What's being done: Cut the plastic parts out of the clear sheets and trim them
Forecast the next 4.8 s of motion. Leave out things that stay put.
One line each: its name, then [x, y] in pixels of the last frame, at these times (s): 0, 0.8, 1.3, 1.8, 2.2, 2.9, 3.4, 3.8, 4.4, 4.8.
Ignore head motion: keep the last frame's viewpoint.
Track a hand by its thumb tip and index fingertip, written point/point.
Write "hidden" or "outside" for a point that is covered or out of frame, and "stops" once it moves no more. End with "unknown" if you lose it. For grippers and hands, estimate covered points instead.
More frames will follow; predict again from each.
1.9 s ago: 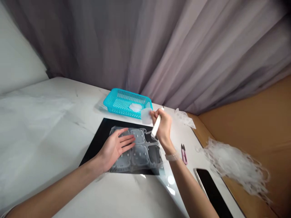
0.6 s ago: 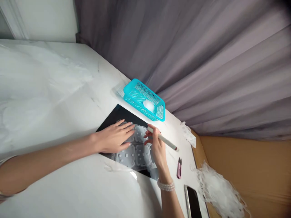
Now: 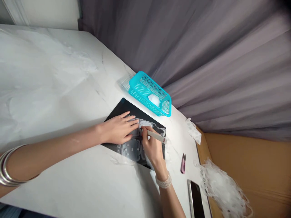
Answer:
white craft knife: [155, 136] [164, 140] [194, 154] [170, 137] [165, 137] [197, 146] [205, 150] [205, 150] [203, 150] [192, 150]
clear molded plastic sheet: [140, 142] [140, 142] [142, 138] [139, 141] [139, 139] [147, 143] stops
translucent square plastic part: [145, 126] [146, 127] [158, 130] [140, 136] [142, 123] [153, 121] [139, 133] [140, 135] [140, 135] [140, 137]
left hand: [133, 136]/[141, 129] [131, 134]/[141, 126] [156, 122]/[151, 129] [158, 137]/[154, 141] [161, 122]/[159, 121] [146, 113]/[149, 117] [147, 109]/[158, 122] [149, 111]/[162, 124] stops
right hand: [145, 128]/[139, 129] [158, 130]/[154, 124] [177, 140]/[172, 132] [158, 128]/[165, 136] [161, 128]/[168, 136] [168, 128]/[179, 138] [180, 127]/[184, 139] [178, 127]/[183, 139] [176, 127]/[182, 139] [163, 132]/[175, 141]

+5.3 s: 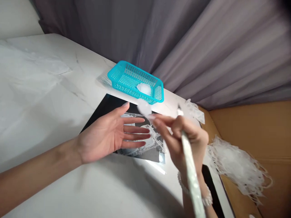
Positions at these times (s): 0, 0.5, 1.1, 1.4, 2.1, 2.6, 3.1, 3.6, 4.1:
white craft knife: [190, 163] [217, 138] [211, 147] [193, 149] [251, 183] [169, 133] [198, 137] [162, 152] [153, 158]
translucent square plastic part: [145, 109] [139, 127] [137, 128] [146, 123] hidden hidden hidden hidden hidden
left hand: [134, 108]/[148, 120] [143, 132]/[160, 126] [140, 130]/[153, 125] unknown
right hand: [157, 120]/[181, 139] [167, 119]/[188, 132] [151, 131]/[178, 133] [159, 125]/[176, 133] [246, 172]/[246, 180] [171, 131]/[170, 129] [185, 122]/[173, 121] [143, 141]/[141, 140] [140, 143]/[138, 146]

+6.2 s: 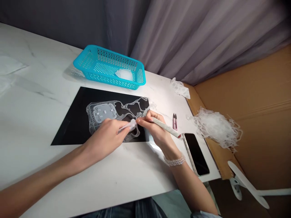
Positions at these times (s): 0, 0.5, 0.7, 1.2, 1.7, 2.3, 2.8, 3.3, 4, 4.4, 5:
white craft knife: [164, 126] [178, 132] [170, 132] [169, 130] [170, 129] [182, 136] [179, 135] [178, 135] [183, 133] [175, 129] [156, 105]
clear molded plastic sheet: [119, 117] [126, 116] stops
translucent square plastic part: [129, 126] [124, 126] [125, 128] [129, 129] [131, 129] [132, 128] [135, 133] [138, 136] [99, 63] [114, 73] [114, 73]
left hand: [134, 130]/[135, 133] [120, 115]/[134, 116] [118, 116]/[136, 118] [118, 118]/[137, 121] [119, 119]/[135, 122] [111, 107]/[138, 116] [112, 111]/[140, 119] [114, 109]/[142, 123] [97, 63]/[99, 46] [115, 87]/[119, 74] [105, 100]/[105, 103]
right hand: [139, 118]/[150, 122] [151, 112]/[163, 122] [137, 124]/[154, 126] [138, 125]/[156, 127] [141, 122]/[157, 127] [155, 116]/[166, 126] [152, 117]/[163, 126] [151, 118]/[163, 126] [157, 112]/[165, 123] [162, 110]/[169, 120] [157, 99]/[157, 99]

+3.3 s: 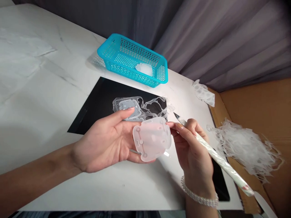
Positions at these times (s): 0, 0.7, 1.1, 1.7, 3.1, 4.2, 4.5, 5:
white craft knife: [214, 155] [217, 152] [201, 142] [175, 107] [126, 140] [123, 128] [125, 127] [175, 98]
clear molded plastic sheet: [142, 110] [142, 110] [142, 110] [142, 110] [142, 110] [142, 110] [142, 110] [138, 115]
translucent square plastic part: [152, 139] [122, 53] [133, 65] stops
translucent square plastic part: [129, 108] [129, 108] [129, 108] [129, 108] [129, 108] [129, 108] [129, 108] [144, 98]
left hand: [137, 107]/[168, 130] [126, 51]/[130, 31] [136, 81]/[143, 67] [122, 94]/[122, 97] [112, 118]/[118, 107] [109, 118]/[117, 112] [105, 119]/[117, 113] [104, 114]/[116, 115]
right hand: [176, 124]/[189, 137] [185, 118]/[191, 133] [187, 116]/[193, 129] [177, 101]/[178, 101] [118, 116]/[113, 117] [116, 110]/[113, 105] [118, 109]/[110, 101] [158, 93]/[150, 91]

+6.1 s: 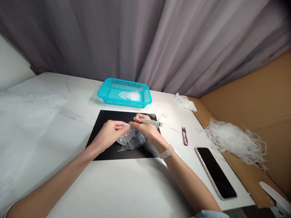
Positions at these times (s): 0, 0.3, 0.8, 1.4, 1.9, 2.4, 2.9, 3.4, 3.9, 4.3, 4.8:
white craft knife: [149, 122] [151, 121] [156, 118] [156, 118] [158, 120] [161, 119] [155, 124] [155, 121] [158, 120] [153, 126] [152, 125]
translucent square plastic part: [126, 134] [121, 122] [120, 125] [122, 125] [131, 117] [124, 131] [124, 130] [125, 131] [126, 136] stops
left hand: [131, 127]/[132, 126] [121, 117]/[122, 113] [118, 115]/[123, 114] [118, 116]/[123, 115] [112, 114]/[120, 115] [112, 112]/[127, 116] [122, 122]/[127, 115] [125, 124]/[129, 116] [125, 127]/[130, 119] [124, 128]/[129, 119] [120, 123]/[127, 118]

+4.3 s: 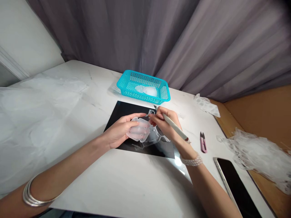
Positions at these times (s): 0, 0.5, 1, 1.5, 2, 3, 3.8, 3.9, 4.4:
white craft knife: [173, 125] [173, 123] [172, 90] [178, 146] [160, 153] [152, 163] [212, 142] [211, 140] [220, 202]
clear molded plastic sheet: [152, 134] [152, 134] [152, 134] [152, 134] [152, 134] [152, 134] [154, 130] [154, 132] [163, 130]
translucent square plastic part: [139, 130] [139, 128] [150, 90] stops
translucent square plastic part: [151, 137] [151, 137] [151, 137] [151, 137] [151, 137] [151, 137] [176, 130] [171, 130] [151, 139]
left hand: [141, 122]/[145, 114] [138, 116]/[144, 112] [141, 126]/[147, 123] [140, 148]/[146, 138] [136, 153]/[145, 146] [133, 153]/[143, 149] [133, 148]/[143, 144] [138, 146]/[145, 144] [158, 134]/[160, 135]
right hand: [152, 115]/[163, 119] [147, 120]/[159, 120] [162, 80]/[169, 86] [160, 130]/[154, 130] [143, 139]/[140, 137] [144, 142]/[137, 132] [194, 129]/[192, 126] [191, 128]/[188, 125] [176, 156]/[151, 146]

